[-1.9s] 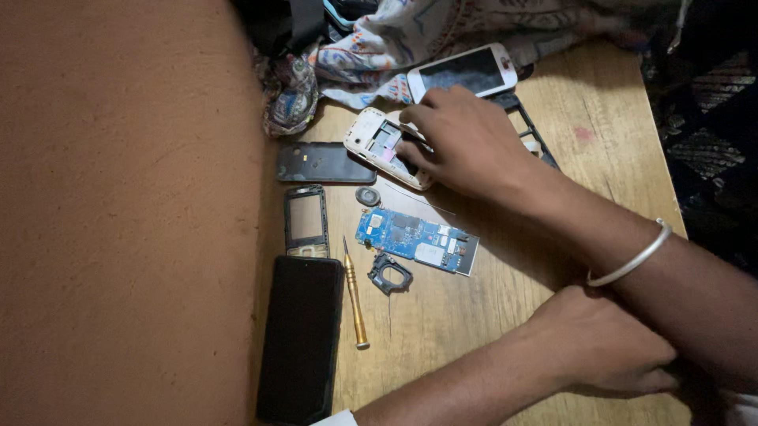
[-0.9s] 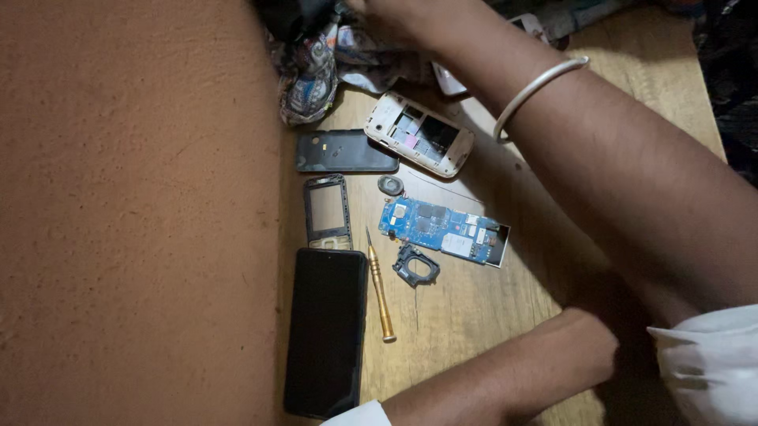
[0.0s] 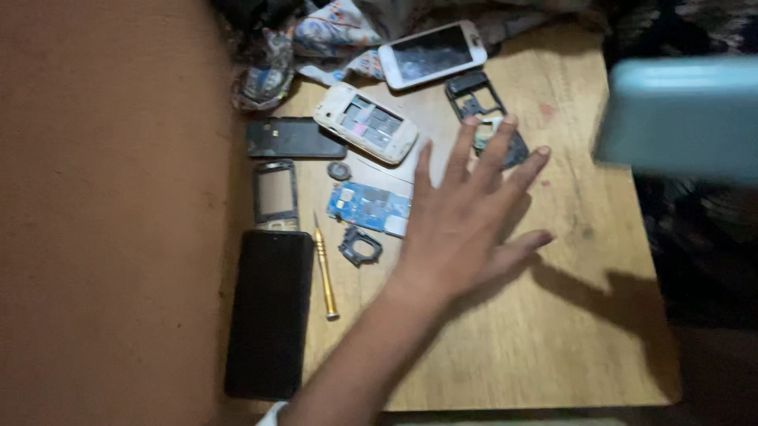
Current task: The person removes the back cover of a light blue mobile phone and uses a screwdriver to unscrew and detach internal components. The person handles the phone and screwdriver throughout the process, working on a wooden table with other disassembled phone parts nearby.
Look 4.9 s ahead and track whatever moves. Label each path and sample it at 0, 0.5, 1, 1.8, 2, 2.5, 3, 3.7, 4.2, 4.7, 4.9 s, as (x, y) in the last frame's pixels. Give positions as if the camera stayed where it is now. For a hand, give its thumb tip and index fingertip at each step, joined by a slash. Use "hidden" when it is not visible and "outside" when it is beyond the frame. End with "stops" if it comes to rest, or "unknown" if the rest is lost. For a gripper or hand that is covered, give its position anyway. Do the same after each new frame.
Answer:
light blue mobile phone (black inner body): (685, 118) (592, 293) (520, 266) (479, 280) (470, 284) (501, 236) (540, 248) (545, 235) (547, 234) (522, 227) (525, 227)
light blue back cover: (685, 118) (588, 292) (511, 265) (478, 279) (471, 282) (498, 230) (544, 247) (555, 232) (564, 229) (662, 206) (575, 234)
white opened phone body: (365, 123) (358, 128) (344, 130) (355, 137) stops
black phone housing frame: (483, 116) (438, 113) (398, 103) (402, 126) stops
metal shield plate: (488, 133) (450, 121) (409, 116) (411, 123) stops
left hand: (550, 241)/(543, 157) (493, 198)/(462, 160) (466, 165)/(449, 148) (569, 238)/(551, 188) (577, 251)/(549, 184) (519, 260)/(484, 165) (533, 236)/(523, 188) (563, 244)/(522, 174) (556, 242)/(525, 166) (496, 217)/(492, 158) (489, 214)/(494, 155)
right hand: (661, 185)/(624, 205) (655, 263)/(629, 261) (505, 230)/(529, 168) (473, 320)/(519, 264) (460, 323)/(511, 270) (504, 288)/(524, 246) (539, 304)/(555, 269) (556, 299)/(572, 250) (564, 291)/(581, 228) (665, 284)/(656, 243) (596, 286)/(588, 256)

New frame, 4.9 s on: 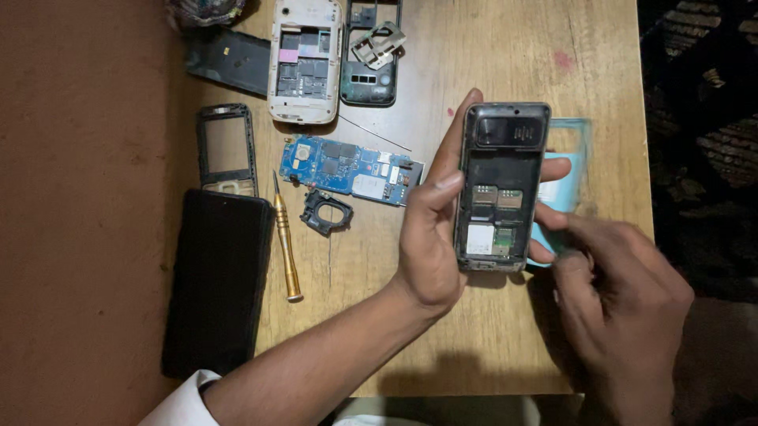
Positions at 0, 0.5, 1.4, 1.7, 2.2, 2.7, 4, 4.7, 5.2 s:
light blue mobile phone (black inner body): (503, 187) (500, 184) (490, 178) (488, 176) (488, 175) (491, 178) (487, 176) (487, 166) (443, 158)
light blue back cover: (561, 193) (535, 176) (535, 176) (535, 176) (535, 176) (535, 176) (535, 176) (535, 176) (518, 181)
left hand: (460, 170)/(474, 90) (444, 181)/(471, 94) (414, 171)/(466, 88) (408, 165)/(465, 87) (409, 159)/(468, 80) (417, 157)/(472, 87) (415, 161)/(481, 88) (392, 151)/(472, 88) (388, 129)/(464, 116)
right hand: (576, 255)/(572, 221) (557, 282)/(539, 243) (497, 309)/(491, 252) (561, 273)/(546, 185) (532, 278)/(508, 227) (493, 281)/(494, 231) (491, 275)/(503, 225) (488, 278)/(551, 240) (519, 253)/(538, 241)

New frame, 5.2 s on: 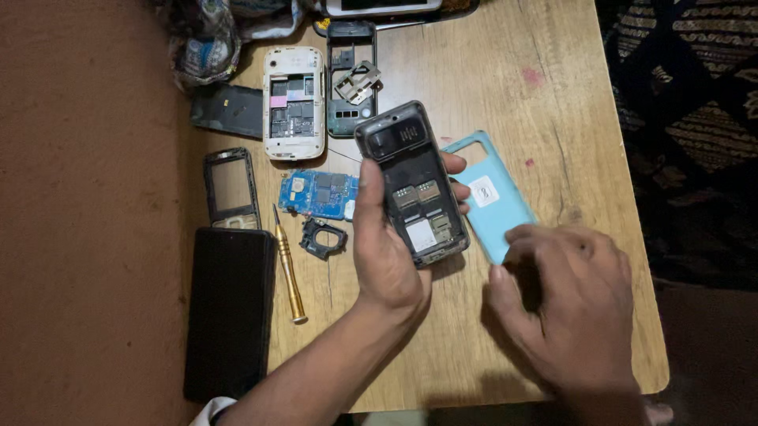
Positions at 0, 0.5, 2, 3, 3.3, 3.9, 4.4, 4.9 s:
light blue mobile phone (black inner body): (412, 186) (463, 226) (468, 264) (461, 261) (454, 266) (460, 265) (461, 265) (460, 258)
light blue back cover: (489, 198) (494, 170) stops
gold screwdriver: (288, 267) (288, 267) (615, 278) (556, 242) (553, 242) (561, 241) (557, 237) (554, 231)
left hand: (358, 166)/(428, 146) (455, 242)/(410, 185) (497, 318)/(487, 235) (492, 308)/(479, 241) (486, 307)/(479, 242) (490, 313)/(482, 242) (492, 310)/(483, 241) (494, 303)/(487, 237)
right hand: (495, 265)/(515, 251) (470, 291)/(508, 226) (562, 260)/(594, 236) (528, 260)/(590, 240) (537, 263)/(610, 224) (526, 261)/(601, 232) (534, 254)/(600, 230) (531, 242)/(585, 206)

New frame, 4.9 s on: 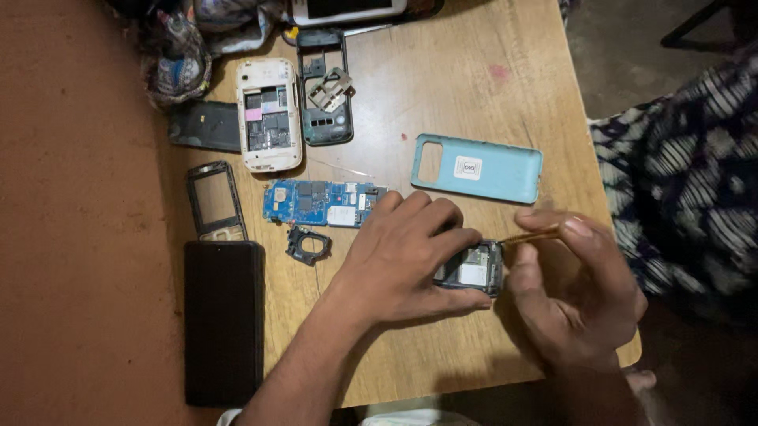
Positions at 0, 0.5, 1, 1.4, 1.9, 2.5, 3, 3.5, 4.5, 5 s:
light blue back cover: (477, 169) (477, 169) (477, 169) (477, 169) (477, 169) (477, 169) (473, 171) (464, 167) (461, 176) (461, 176)
gold screwdriver: (539, 235) (538, 228) (544, 228) (536, 228) (536, 225) (572, 211) (561, 212) (601, 238) (545, 309) (546, 305)
left hand: (483, 307)/(473, 240) (479, 303)/(472, 238) (475, 308)/(470, 244) (471, 295)/(463, 236) (469, 297)/(461, 238) (475, 298)/(473, 212) (502, 300)/(470, 178) (468, 291)/(458, 199) (468, 292)/(460, 223) (467, 291)/(458, 224)
right hand: (518, 247)/(570, 214) (525, 244)/(581, 214) (537, 242)/(594, 214) (524, 245)/(583, 223) (519, 230)/(588, 205) (558, 229)/(619, 218) (549, 218)/(600, 205) (578, 244)/(615, 231) (525, 313)/(579, 276) (523, 316)/(550, 289)

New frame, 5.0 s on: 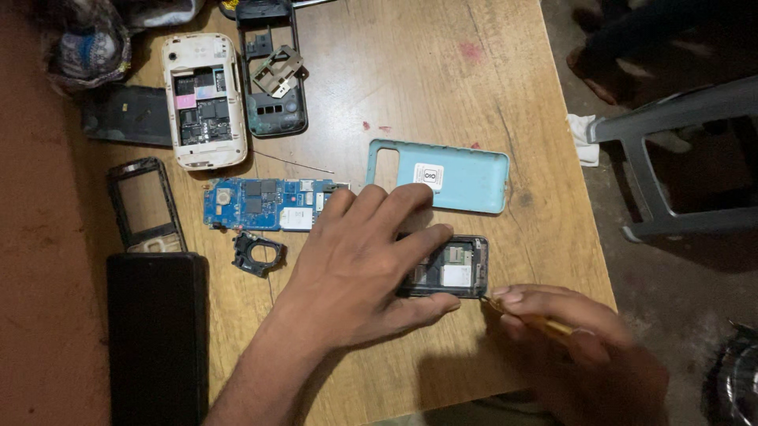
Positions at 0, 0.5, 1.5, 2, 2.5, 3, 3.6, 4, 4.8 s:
right hand: (508, 331)/(538, 304) (502, 335)/(540, 318) (495, 337)/(517, 316) (502, 323)/(524, 324) (522, 331)/(530, 310) (537, 347)/(522, 307) (499, 328)/(534, 302) (502, 331)/(537, 300) (503, 317)/(526, 295)

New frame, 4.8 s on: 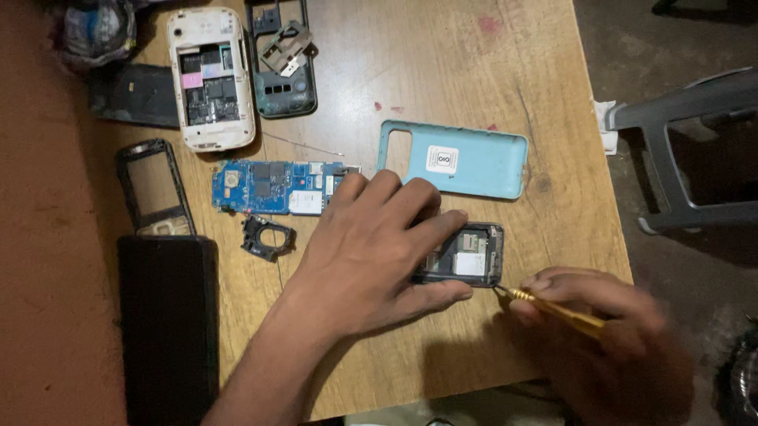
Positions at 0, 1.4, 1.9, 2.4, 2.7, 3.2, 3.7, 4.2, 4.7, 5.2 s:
light blue mobile phone (black inner body): (431, 253) (452, 246) (456, 249) (454, 254) (465, 253) (485, 242) (456, 233) (472, 238) (466, 238) (459, 245)
gold screwdriver: (554, 310) (573, 305) (579, 307) (589, 312) (603, 315) (588, 312) (614, 311) (655, 316) (660, 311) (649, 310)
left hand: (464, 301)/(450, 222) (487, 289)/(469, 211) (490, 294)/(476, 215) (489, 302)/(467, 220) (489, 292)/(483, 219) (531, 292)/(522, 222) (516, 282)/(518, 239) (503, 230)/(489, 217) (502, 271)/(475, 188) (449, 294)/(426, 217)
right hand: (516, 306)/(541, 283) (522, 319)/(542, 293) (548, 298)/(589, 281) (563, 328)/(625, 298) (541, 300)/(578, 263) (535, 330)/(557, 276) (575, 316)/(589, 284) (618, 307)/(635, 284) (612, 311)/(600, 271) (606, 297)/(626, 272)

